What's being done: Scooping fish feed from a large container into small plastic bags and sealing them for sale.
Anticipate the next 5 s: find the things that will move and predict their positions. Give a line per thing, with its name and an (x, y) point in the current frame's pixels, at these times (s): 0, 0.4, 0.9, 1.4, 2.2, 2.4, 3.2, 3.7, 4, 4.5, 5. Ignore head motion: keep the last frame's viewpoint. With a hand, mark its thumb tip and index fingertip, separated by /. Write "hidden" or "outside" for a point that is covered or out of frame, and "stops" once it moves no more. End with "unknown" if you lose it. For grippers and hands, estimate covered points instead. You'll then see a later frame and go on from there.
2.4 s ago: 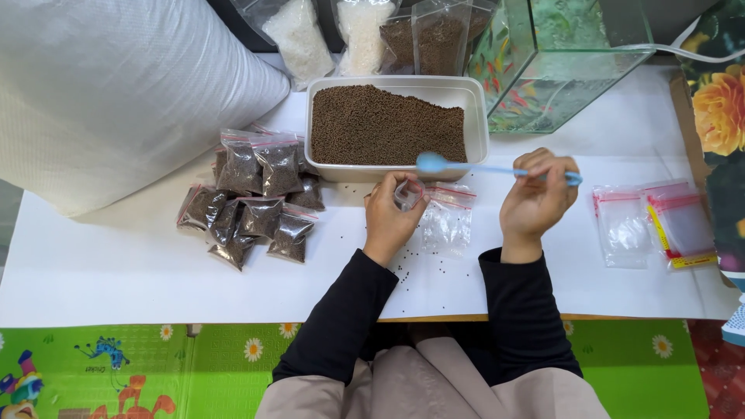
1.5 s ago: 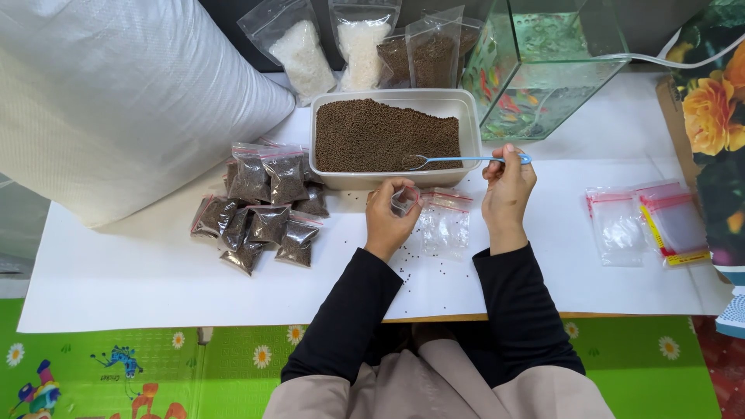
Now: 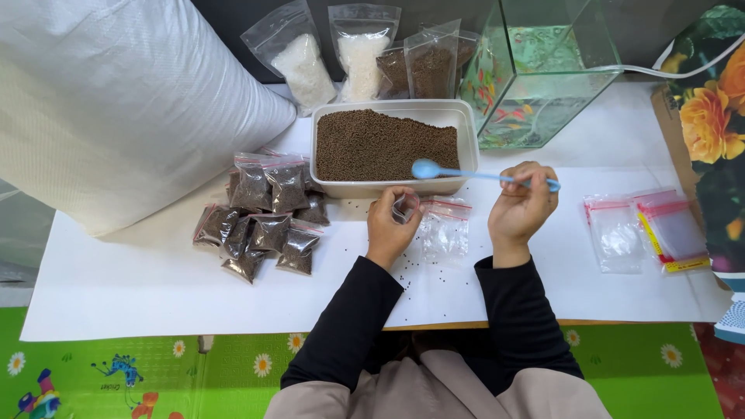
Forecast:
light blue long-handled spoon: (483, 176) (460, 174) (469, 165) (477, 175) (448, 175) (452, 175) (472, 165) (462, 188) (470, 195) (451, 172) (459, 165)
left hand: (426, 210)/(414, 194) (422, 206)/(411, 194) (420, 206)/(405, 196) (418, 206)/(404, 195) (416, 205)/(405, 194) (417, 207)/(406, 195) (420, 205)/(406, 196) (423, 206)/(405, 193) (420, 210)/(406, 195) (415, 213)/(409, 198) (419, 209)/(401, 202)
right hand: (541, 169)/(522, 182) (490, 155)/(477, 169) (514, 156)/(501, 164) (523, 158)/(508, 172) (471, 162)/(461, 175) (480, 160)/(467, 172) (518, 155)/(503, 165) (504, 167)/(491, 185) (519, 185)/(498, 202) (476, 161)/(461, 169) (500, 158)/(485, 163)

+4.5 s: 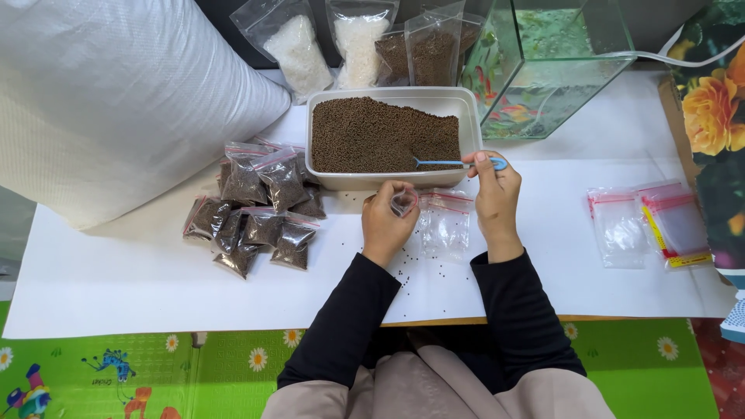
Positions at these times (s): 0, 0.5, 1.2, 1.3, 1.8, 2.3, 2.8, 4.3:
light blue long-handled spoon: (454, 163) (463, 156) (479, 167) (476, 172) (447, 198) (486, 169) (449, 167) (470, 153)
right hand: (481, 152)/(465, 161) (505, 149)/(490, 154) (527, 150)/(513, 163) (522, 153)/(510, 166) (469, 193)/(450, 200) (544, 162)/(523, 172) (469, 155)/(467, 161) (521, 147)/(508, 151)

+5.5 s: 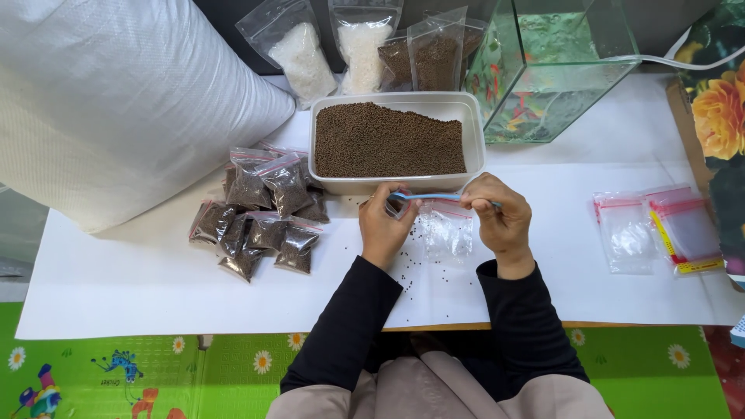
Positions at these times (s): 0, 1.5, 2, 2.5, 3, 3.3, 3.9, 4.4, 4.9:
light blue long-handled spoon: (445, 197) (482, 160) (483, 170) (464, 187) (478, 182) (461, 167) (470, 163) (483, 162) (482, 175)
left hand: (419, 203)/(406, 190) (419, 199)/(400, 188) (416, 201)/(403, 189) (414, 205)/(402, 190) (410, 202)/(403, 190) (409, 200)/(403, 193) (403, 194)/(376, 189) (405, 194)/(386, 189) (409, 197)/(387, 188)
right hand: (478, 199)/(463, 201) (541, 149)/(524, 158) (544, 151)/(525, 165) (516, 163)/(502, 178) (552, 178)/(522, 186) (500, 149)/(482, 162) (524, 152)/(506, 161) (544, 151)/(525, 162) (547, 154)/(528, 172)

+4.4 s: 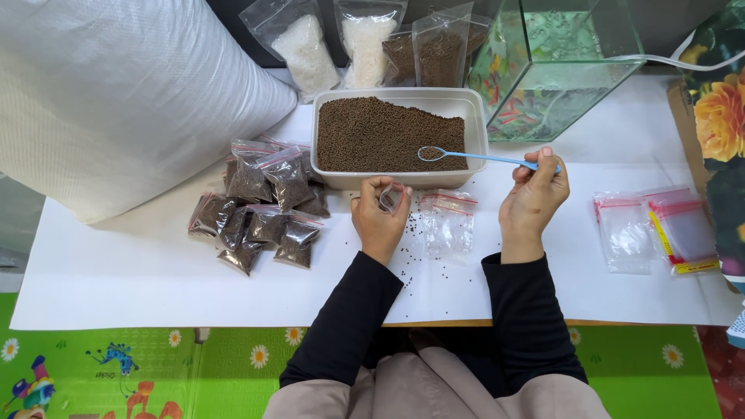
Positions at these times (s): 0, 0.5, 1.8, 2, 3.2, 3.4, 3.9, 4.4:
light blue long-handled spoon: (488, 158) (487, 170) (471, 164) (462, 169) (488, 160) (487, 164) (463, 185) (492, 167)
left hand: (409, 189)/(390, 184) (412, 191)/(391, 182) (420, 193)/(407, 184) (422, 196)/(409, 187) (423, 198)/(404, 195) (422, 197)/(403, 192) (424, 198)/(404, 189) (426, 196)/(409, 188)
right hand: (549, 148)/(530, 159) (553, 151)/(533, 168) (504, 148)/(490, 160) (498, 147)/(480, 164) (559, 146)/(534, 160) (559, 146)/(535, 162) (513, 159)/(499, 181) (568, 168)/(537, 175)

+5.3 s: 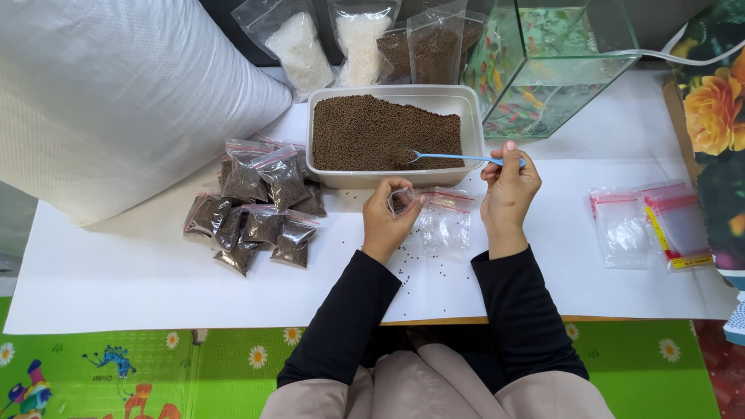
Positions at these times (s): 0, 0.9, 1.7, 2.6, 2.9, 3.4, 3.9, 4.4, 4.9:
light blue long-handled spoon: (460, 157) (482, 174) (470, 143) (463, 157) (474, 157) (475, 175) (454, 190) (462, 162) (443, 164)
right hand: (512, 142)/(495, 154) (547, 147)/(526, 167) (510, 142)/(494, 150) (520, 145)/(503, 152) (534, 144)/(517, 153) (530, 149)/(513, 166) (499, 182)/(478, 190) (498, 145)/(484, 156) (480, 152)/(469, 159)

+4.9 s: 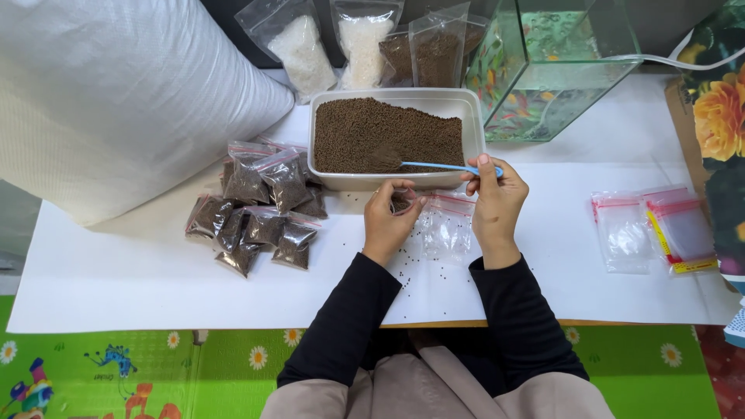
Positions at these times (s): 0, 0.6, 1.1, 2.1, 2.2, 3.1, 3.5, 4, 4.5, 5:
light blue long-handled spoon: (445, 166) (467, 157) (482, 164) (497, 177) (493, 159) (461, 159) (475, 160) (481, 160) (481, 162) (477, 172)
left hand: (425, 199)/(413, 187) (433, 202)/(416, 187) (433, 210)/(418, 190) (434, 218)/(425, 196) (440, 218)/(428, 203) (416, 196)/(400, 186) (425, 203)/(408, 186) (431, 215)/(417, 191) (419, 194)/(394, 195) (419, 194)/(395, 188)
right hand: (482, 155)/(470, 163) (522, 148)/(506, 156) (550, 146)/(528, 161) (578, 182)/(553, 183) (564, 162)/(538, 169) (516, 148)/(497, 160) (538, 145)/(515, 161) (546, 144)/(522, 161) (548, 146)/(523, 163) (545, 150)/(523, 171)

